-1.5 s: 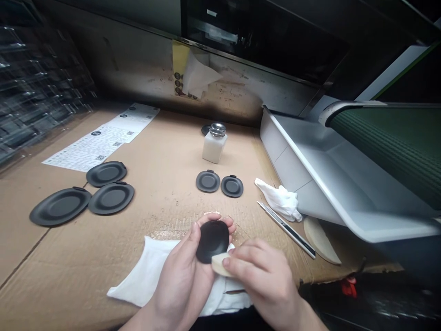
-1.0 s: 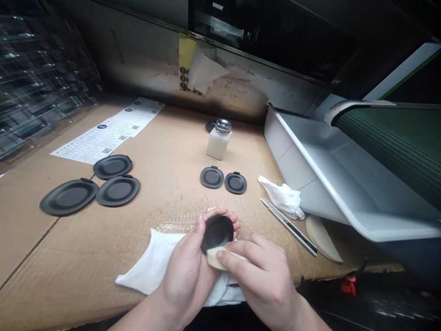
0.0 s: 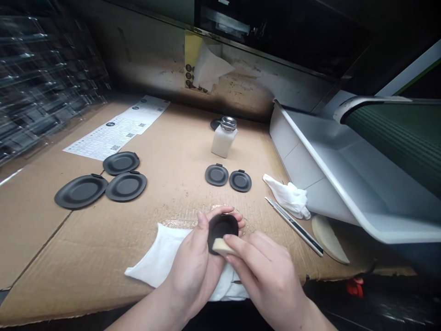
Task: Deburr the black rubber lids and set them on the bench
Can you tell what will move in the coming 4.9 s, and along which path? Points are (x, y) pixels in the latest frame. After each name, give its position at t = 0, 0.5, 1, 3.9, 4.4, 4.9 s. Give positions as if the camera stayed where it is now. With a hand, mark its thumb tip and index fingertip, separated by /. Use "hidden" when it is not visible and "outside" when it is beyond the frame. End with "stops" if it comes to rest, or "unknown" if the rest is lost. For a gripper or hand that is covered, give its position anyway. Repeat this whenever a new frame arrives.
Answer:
black rubber lid: (223, 234) (222, 235) (222, 236) (234, 160) stops
black rubber lid: hidden hidden hidden outside (325, 250) (232, 242)
cream half-round buffing pad: (229, 249) (236, 231) (272, 208) (263, 226) stops
right hand: (235, 252)/(225, 238) (241, 235)/(231, 222) (263, 204)/(263, 190) outside (338, 293)/(336, 235) (261, 257)/(264, 223)

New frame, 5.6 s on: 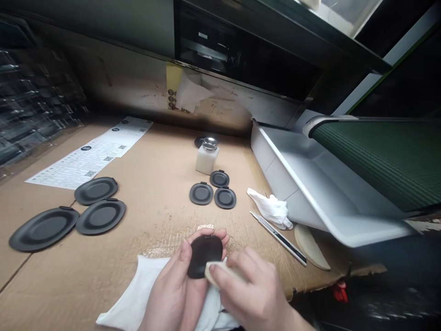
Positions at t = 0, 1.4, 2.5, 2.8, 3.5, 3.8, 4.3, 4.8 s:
cream half-round buffing pad: (223, 276) (227, 241) (221, 286) (232, 267) (202, 286) (249, 247) (236, 246) (202, 234)
right hand: (223, 273)/(209, 267) (230, 255)/(219, 239) (227, 287)/(216, 281) (237, 270)/(224, 265) (206, 294)/(191, 286) (254, 250)/(239, 246) (231, 250)/(227, 235) (204, 240)/(200, 229)

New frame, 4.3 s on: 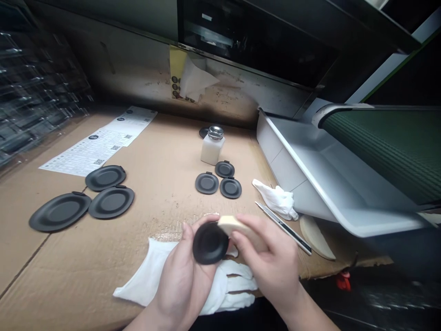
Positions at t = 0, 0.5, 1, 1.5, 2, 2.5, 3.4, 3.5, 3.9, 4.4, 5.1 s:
cream half-round buffing pad: (242, 233) (210, 221) (214, 232) (203, 260) (215, 279) (213, 265) (209, 237) (205, 261) (235, 245) (235, 245) (266, 237)
left hand: (190, 221)/(214, 216) (200, 222)/(217, 214) (188, 222)/(216, 216) (184, 224)/(220, 223) (183, 222)/(219, 218) (187, 222)/(221, 220) (189, 223)/(220, 221) (188, 221)/(222, 221) (195, 223)/(221, 218) (198, 222)/(223, 219) (188, 220)/(219, 217)
right hand: (238, 235)/(234, 220) (211, 225)/(207, 215) (215, 240)/(208, 229) (207, 258)/(199, 241) (221, 285)/(210, 276) (213, 262)/(207, 251) (211, 247)/(201, 236) (209, 268)/(199, 257) (240, 254)/(231, 242) (235, 253)/(228, 240) (261, 238)/(252, 226)

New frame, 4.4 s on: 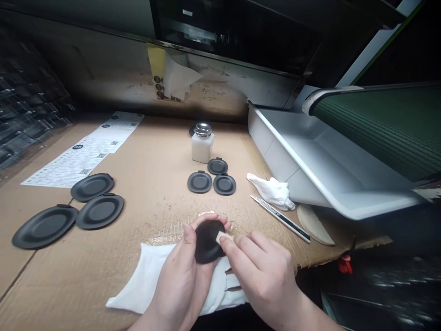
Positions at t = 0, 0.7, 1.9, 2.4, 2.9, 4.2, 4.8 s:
black rubber lid: (209, 241) (206, 245) (204, 245) (206, 246) (207, 244) (119, 232) (158, 257)
cream half-round buffing pad: (227, 243) (261, 231) stops
crumpled white cloth: (272, 190) (272, 190) (263, 175) (207, 218) (216, 217) (256, 181) (268, 189)
silver and black utility knife: (282, 219) (282, 219) (282, 219) (282, 219) (282, 219) (282, 219) (269, 212)
left hand: (188, 224)/(215, 217) (178, 222)/(212, 215) (192, 227)/(209, 214) (194, 228)/(206, 221) (194, 227)/(211, 220) (134, 206)/(128, 195) (146, 239)/(170, 223)
right hand: (229, 251)/(220, 238) (257, 232)/(247, 221) (254, 171)/(251, 175) (207, 218)/(208, 224) (219, 213)/(224, 221) (261, 182)/(258, 187) (268, 210)/(269, 214)

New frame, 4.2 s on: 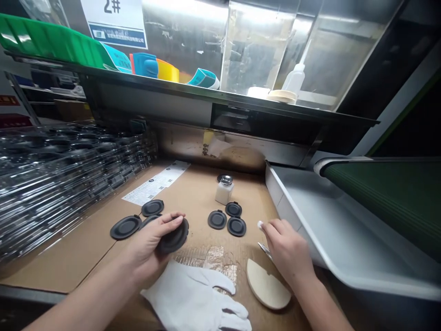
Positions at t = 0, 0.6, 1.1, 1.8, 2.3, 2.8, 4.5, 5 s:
black rubber lid: (173, 235) (189, 267) (207, 288) (204, 302) (201, 301) (201, 296) hidden hidden
crumpled white cloth: (265, 228) (278, 239) stops
silver and black utility knife: (271, 256) (272, 259) (257, 252) (232, 263) (234, 266) (250, 259) (271, 254) (271, 254)
left hand: (183, 222)/(182, 215) (182, 247)/(196, 242) (213, 284)/(213, 253) (215, 286)/(218, 257) (217, 287)/(218, 256) (216, 279)/(216, 254) unknown
right hand: (266, 228)/(265, 233) (276, 260)/(277, 265) (268, 264)/(260, 251) (233, 294)/(240, 270) (238, 283)/(242, 279) (260, 265)/(256, 262) (336, 254)/(319, 243) outside

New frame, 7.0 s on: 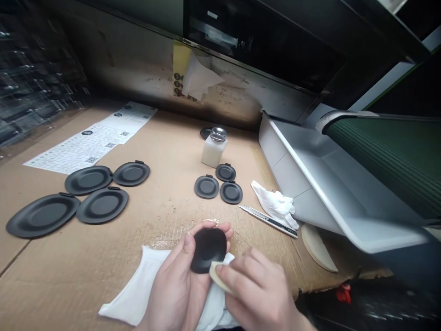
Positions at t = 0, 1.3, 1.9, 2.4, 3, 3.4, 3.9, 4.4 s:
black rubber lid: (209, 250) (205, 253) (211, 257) (215, 254) (212, 257) (214, 267) (224, 270) (220, 265)
cream half-round buffing pad: (225, 278) (205, 270) (245, 252) (228, 259) (215, 243) (251, 231) (235, 253) (272, 233)
left hand: (191, 231)/(212, 224) (188, 230)/(214, 226) (188, 227)/(216, 221) (192, 228)/(220, 225) (192, 227)/(218, 223) (191, 231)/(218, 224) (198, 230)/(225, 226) (194, 231)/(224, 224)
right hand: (231, 267)/(218, 259) (216, 265)/(204, 260) (246, 260)/(235, 253) (233, 269)/(221, 253) (221, 251)/(210, 239) (242, 230)/(243, 216) (245, 255)/(231, 256) (274, 239)/(270, 229)

